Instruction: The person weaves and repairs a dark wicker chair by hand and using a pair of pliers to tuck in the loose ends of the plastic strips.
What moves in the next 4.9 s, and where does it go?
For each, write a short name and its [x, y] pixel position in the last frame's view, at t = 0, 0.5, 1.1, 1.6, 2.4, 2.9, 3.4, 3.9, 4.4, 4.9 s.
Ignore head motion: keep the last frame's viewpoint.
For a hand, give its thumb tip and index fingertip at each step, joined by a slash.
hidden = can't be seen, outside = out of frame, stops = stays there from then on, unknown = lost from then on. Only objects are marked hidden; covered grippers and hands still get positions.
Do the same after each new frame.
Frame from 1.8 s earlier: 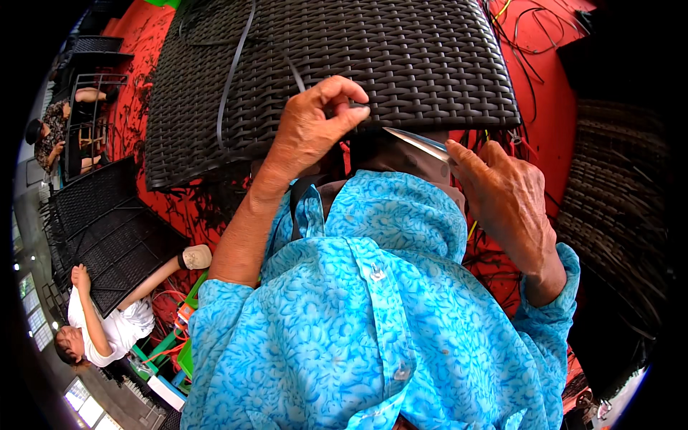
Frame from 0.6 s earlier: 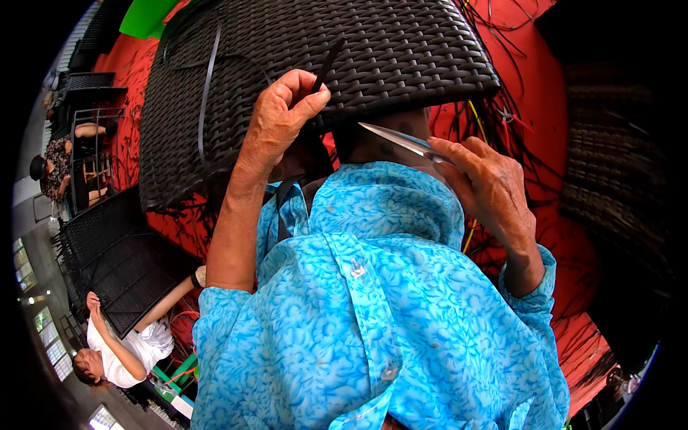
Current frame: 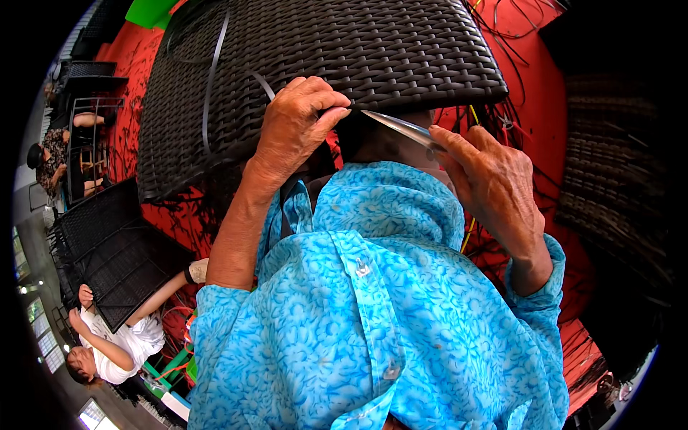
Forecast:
pointed metal weaving tool: [409, 130] [400, 123] [398, 105] [397, 106] [397, 114] [367, 112] [377, 108] [372, 111] stops
dark plastic wicker strip: [265, 86] [271, 85] [271, 83] [268, 84] [277, 78] [272, 81] [280, 79] [359, 87] [286, 88] [286, 86]
left hand: [344, 108]/[343, 100] [341, 114]/[342, 101] [342, 107]/[339, 101] [337, 110]/[339, 103] [336, 108]/[341, 98] [337, 115]/[337, 105] [348, 120]/[352, 108] [344, 87]/[335, 90] [312, 127]/[298, 134] [318, 129]/[305, 137]
right hand: [447, 155]/[440, 128] [452, 144]/[439, 123] [439, 110]/[424, 93] [432, 105]/[419, 91] [432, 124]/[417, 104] [408, 110]/[385, 97] [406, 110]/[392, 93] [405, 111]/[394, 97] [405, 113]/[395, 99] [405, 117]/[395, 102]

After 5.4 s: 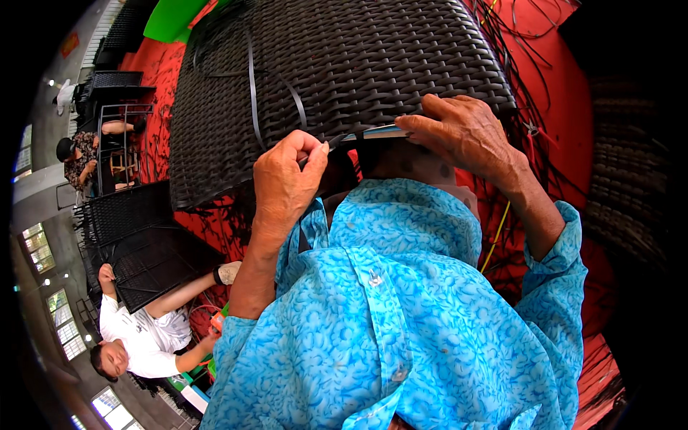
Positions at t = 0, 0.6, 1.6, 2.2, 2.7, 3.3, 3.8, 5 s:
pointed metal weaving tool: [387, 132] [387, 132] [402, 134] [450, 140] [460, 139] [456, 144] [455, 142] [443, 128]
dark plastic wicker strip: [299, 106] [299, 108] [298, 95] [301, 97] [398, 101] [307, 105] stops
left hand: [326, 146]/[317, 151] [326, 146]/[319, 152] [351, 134]/[342, 132] [371, 139]/[378, 128] [392, 65]/[390, 58] [397, 121]/[395, 110] [396, 132]/[392, 115] [384, 121]/[390, 112]
right hand: [416, 136]/[406, 119] [417, 136]/[407, 120] [443, 145]/[426, 126] [488, 155]/[481, 135] [495, 160]/[489, 137] [485, 162]/[483, 144] [483, 157]/[481, 140] [478, 134]/[471, 119]

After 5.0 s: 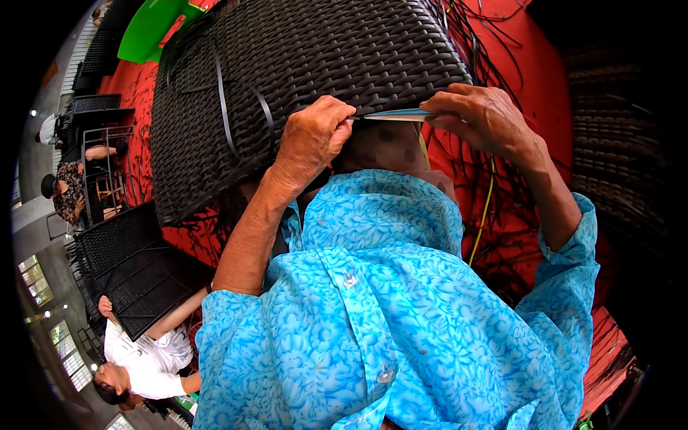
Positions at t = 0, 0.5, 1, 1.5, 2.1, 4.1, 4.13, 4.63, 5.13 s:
pointed metal weaving tool: [404, 115] [400, 109] [386, 109] [377, 110] [379, 110] [377, 111] [377, 111] [381, 112] [384, 113]
dark plastic wicker strip: [267, 112] [267, 114] [264, 117] [263, 113] [255, 104] [265, 107] stops
left hand: [345, 117]/[350, 106] [346, 117]/[350, 105] [341, 121]/[346, 111] [338, 123]/[340, 105] [278, 110]/[292, 105] [344, 119]/[327, 122] [345, 118]/[328, 121] [349, 118]/[340, 121] [339, 117]/[330, 119]
right hand: [441, 117]/[431, 102] [434, 111]/[423, 93] [414, 101]/[408, 87] [407, 105]/[406, 95] [407, 105]/[408, 93] [397, 109]/[397, 99] [396, 109]/[397, 100] [399, 110]/[400, 102] [402, 112]/[403, 100]

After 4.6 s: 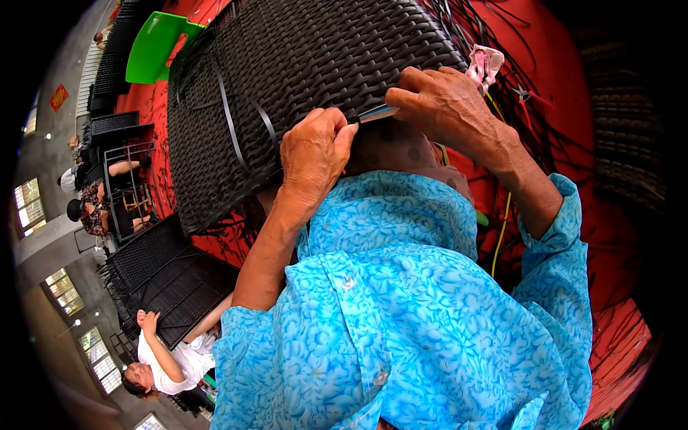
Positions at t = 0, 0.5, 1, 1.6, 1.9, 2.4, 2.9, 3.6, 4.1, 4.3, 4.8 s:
pointed metal weaving tool: [380, 112] [382, 113] [392, 107] [452, 92] [455, 95] [447, 121] [453, 116] [445, 113] [444, 112] [440, 111] [432, 107]
dark plastic wicker strip: [268, 123] [266, 121] [270, 120] [268, 122] [266, 121] [424, 166] [266, 117] stops
left hand: [349, 122]/[341, 126] [340, 122]/[331, 124] [355, 115]/[346, 114] [365, 119]/[370, 110] [366, 107]/[365, 104] outside [380, 101]/[380, 85] [381, 106]/[380, 95] [384, 107]/[388, 92] [382, 108]/[386, 94] [383, 103]/[391, 82]
right hand: [398, 108]/[398, 99] [402, 110]/[401, 97] [425, 107]/[418, 96] [489, 103]/[481, 85] [488, 110]/[485, 94] [478, 131]/[474, 114] [482, 131]/[477, 110] [489, 131]/[472, 109] [484, 122]/[466, 103] [480, 119]/[461, 99] [477, 129]/[474, 112]

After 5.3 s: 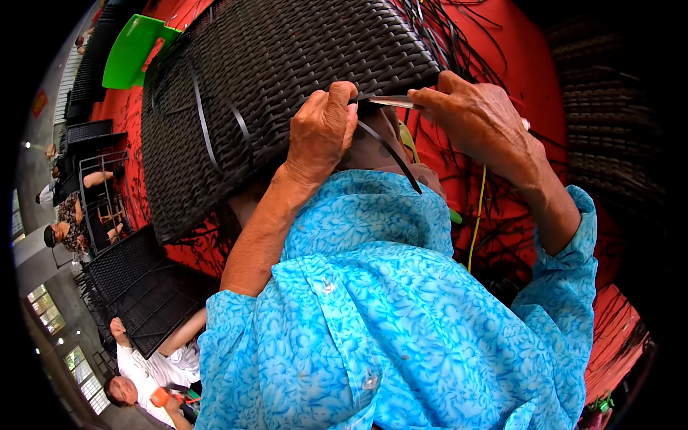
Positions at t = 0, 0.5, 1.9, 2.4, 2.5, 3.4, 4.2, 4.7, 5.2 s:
pointed metal weaving tool: [398, 101] [389, 98] [370, 102] [405, 87] [402, 87] [394, 81] [391, 86] stops
left hand: [354, 101]/[353, 88] [353, 103]/[351, 92] [325, 112]/[331, 97] [346, 127]/[343, 119] [347, 118]/[340, 111] [367, 108]/[363, 97] [337, 128]/[325, 138] stops
right hand: [438, 110]/[428, 98] [435, 101]/[427, 91] [379, 87]/[388, 71] [418, 52]/[445, 55] [414, 44]/[443, 51] [383, 42]/[416, 43] stops

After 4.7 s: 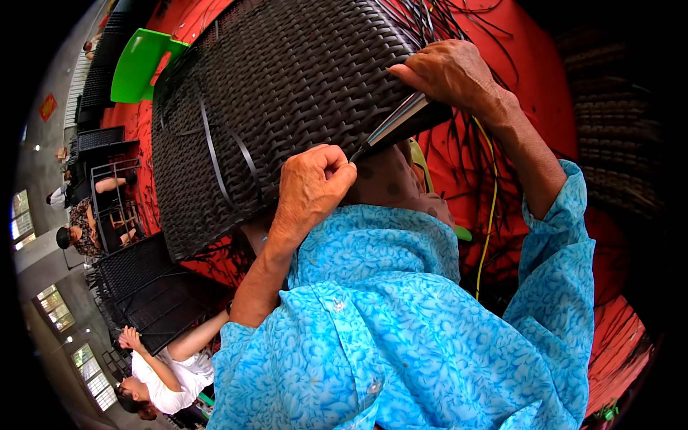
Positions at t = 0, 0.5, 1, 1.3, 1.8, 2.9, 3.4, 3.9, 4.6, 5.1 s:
pointed metal weaving tool: [400, 115] [400, 117] [400, 121] [403, 127] [413, 124] [389, 134] [383, 148] [373, 139] [474, 128] [447, 119]
dark plastic wicker strip: [248, 158] [248, 159] [250, 159] [250, 158] [251, 159] [249, 156] [250, 155] [250, 155] [248, 153] [265, 144]
left hand: [348, 162]/[336, 174] [345, 160]/[334, 176] [354, 156]/[338, 165] [352, 158]/[341, 162] [355, 145]/[347, 147] [372, 140]/[361, 138] [371, 153]/[362, 143] [353, 141]/[359, 131] [333, 149]/[332, 132] [237, 175]/[221, 178]
right hand: [393, 71]/[425, 73] [397, 69]/[427, 73] [404, 91]/[438, 83] [414, 113]/[444, 95] [434, 131]/[449, 101] [411, 139]/[400, 112] [396, 150]/[395, 135] [394, 141]/[398, 134] [424, 141]/[420, 115] [416, 127]/[410, 116]

